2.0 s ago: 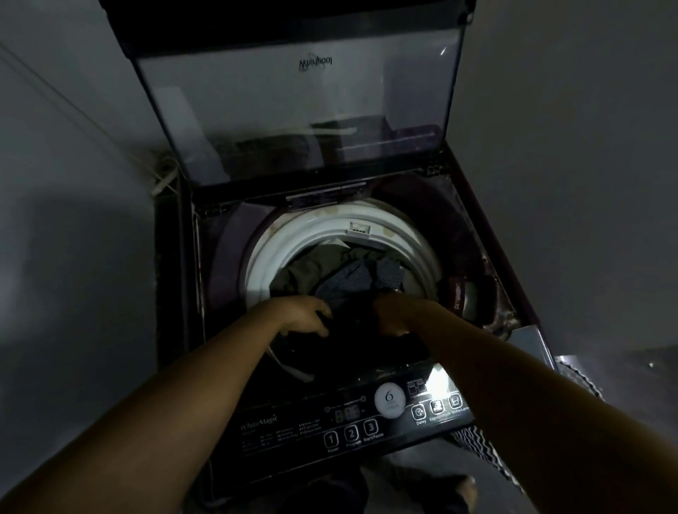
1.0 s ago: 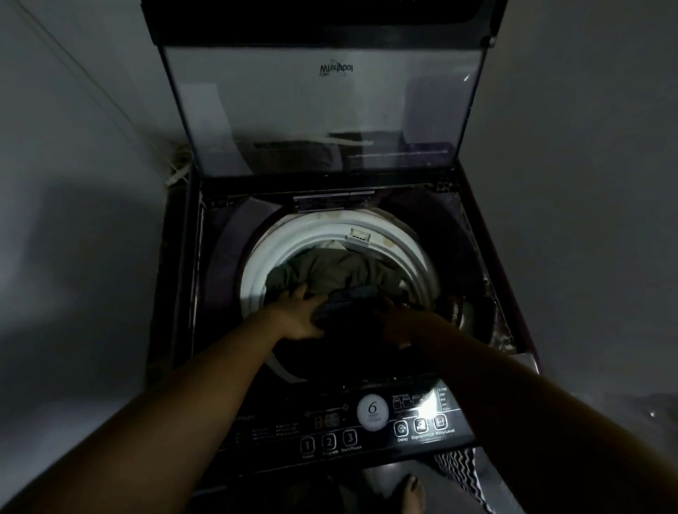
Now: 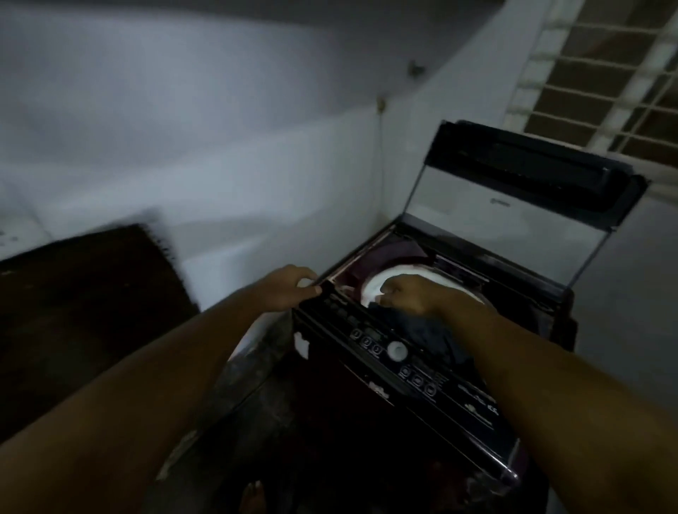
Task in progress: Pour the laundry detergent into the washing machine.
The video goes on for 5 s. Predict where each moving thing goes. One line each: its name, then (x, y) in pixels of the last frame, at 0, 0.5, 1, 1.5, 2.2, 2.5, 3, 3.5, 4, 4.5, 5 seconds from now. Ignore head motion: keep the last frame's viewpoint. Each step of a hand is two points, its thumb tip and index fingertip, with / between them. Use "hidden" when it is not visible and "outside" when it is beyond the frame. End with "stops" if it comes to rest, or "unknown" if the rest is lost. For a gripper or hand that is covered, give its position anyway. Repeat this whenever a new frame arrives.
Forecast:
colourful Ghadi detergent packet: hidden (177, 380) (177, 380) (176, 379) (179, 386) (179, 388) (184, 395) (195, 398) (198, 336) (323, 237) (477, 233)
left hand: (322, 291)/(316, 285) (176, 324)/(172, 324) (160, 372)/(154, 369) (166, 387)/(158, 386) (173, 388)/(165, 391) (172, 395)/(168, 388) (177, 398)/(176, 397) (187, 388)/(189, 389) (172, 302)/(180, 308) (284, 156)/(289, 162) (443, 301)/(449, 286)
right hand: (379, 301)/(386, 306) (243, 313)/(251, 302) (197, 359)/(199, 354) (182, 381)/(182, 372) (180, 385)/(180, 371) (184, 387)/(177, 374) (189, 385)/(190, 388) (205, 391)/(208, 375) (214, 338)/(216, 323) (330, 274)/(326, 267) (488, 267)/(481, 267)

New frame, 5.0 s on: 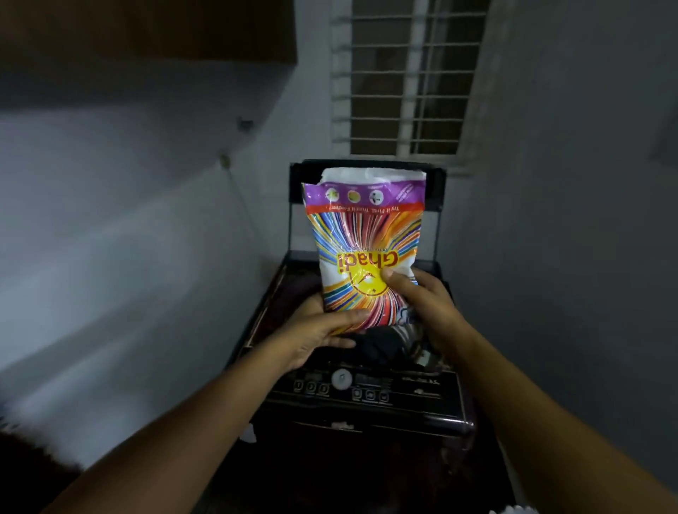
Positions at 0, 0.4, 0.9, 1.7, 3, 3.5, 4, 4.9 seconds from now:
colourful Ghadi detergent packet: (366, 249) (412, 230) (498, 311) (524, 359) (503, 356) (505, 354) (503, 356) (506, 347)
left hand: (367, 316)/(364, 301) (408, 295)/(412, 283) (449, 300)/(454, 300) (469, 320)/(465, 320) (454, 324)/(454, 327) (455, 325)/(454, 329) (453, 326)/(453, 330) (458, 319)/(455, 321)
right hand: (387, 273)/(381, 275) (421, 278)/(402, 275) (528, 346)/(501, 334) (552, 380)/(555, 375) (523, 368)/(535, 366) (526, 364)/(540, 361) (528, 366)/(539, 361) (531, 362)/(540, 355)

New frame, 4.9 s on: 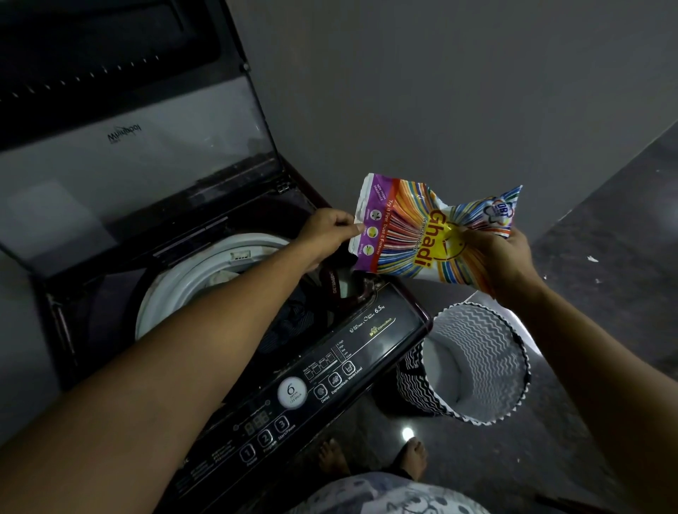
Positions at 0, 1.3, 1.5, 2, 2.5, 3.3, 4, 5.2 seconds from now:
right hand: (461, 235)/(463, 222) (459, 231)/(460, 221) (461, 229)/(462, 219) (458, 227)/(461, 218) (455, 223)/(456, 215) (459, 228)/(460, 221) (460, 228)/(460, 220) (452, 221)/(452, 213)

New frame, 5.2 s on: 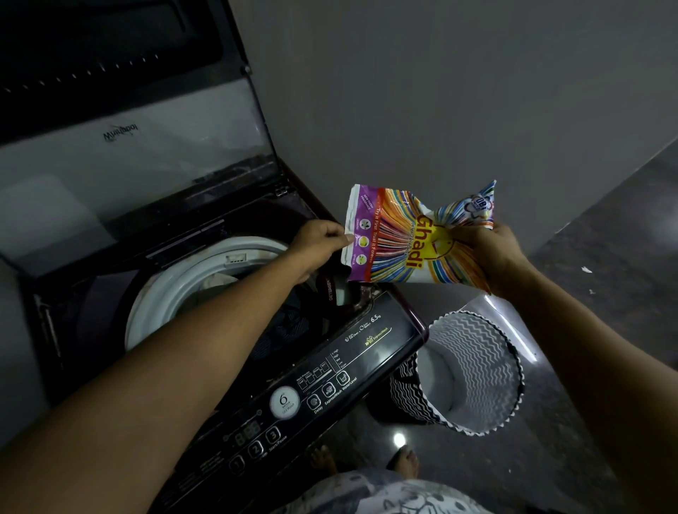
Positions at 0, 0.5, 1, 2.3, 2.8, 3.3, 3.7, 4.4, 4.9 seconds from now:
colourful Ghadi detergent packet: (417, 236) (416, 235) (419, 242) (417, 236) (413, 230) (424, 237) (446, 228) (552, 162) (541, 184)
left hand: (352, 236)/(352, 240) (349, 233)/(348, 240) (354, 242)/(354, 245) (352, 239)/(352, 242) (348, 233)/(349, 236) (359, 232)/(359, 235) (393, 196)/(389, 200) (566, 52)/(544, 83) (666, 147)/(573, 118)
right hand: (451, 232)/(452, 224) (449, 229)/(448, 219) (452, 236)/(451, 227) (453, 229)/(450, 221) (448, 223)/(444, 215) (461, 235)/(462, 229) (485, 229)/(463, 226) (578, 172)/(531, 170) (574, 178)/(476, 185)

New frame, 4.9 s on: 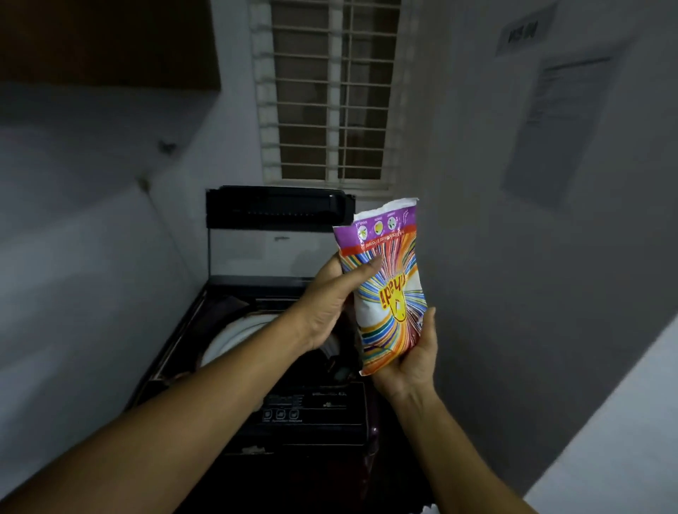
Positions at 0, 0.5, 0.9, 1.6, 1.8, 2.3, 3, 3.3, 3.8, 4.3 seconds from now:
colourful Ghadi detergent packet: (383, 286) (246, 275) (63, 302) outside outside outside outside outside outside outside
left hand: (380, 263)/(381, 255) (216, 294)/(218, 270) outside outside outside outside outside outside outside outside
right hand: (426, 302)/(383, 292) (288, 299)/(240, 285) (119, 324)/(46, 319) outside outside outside outside outside outside outside

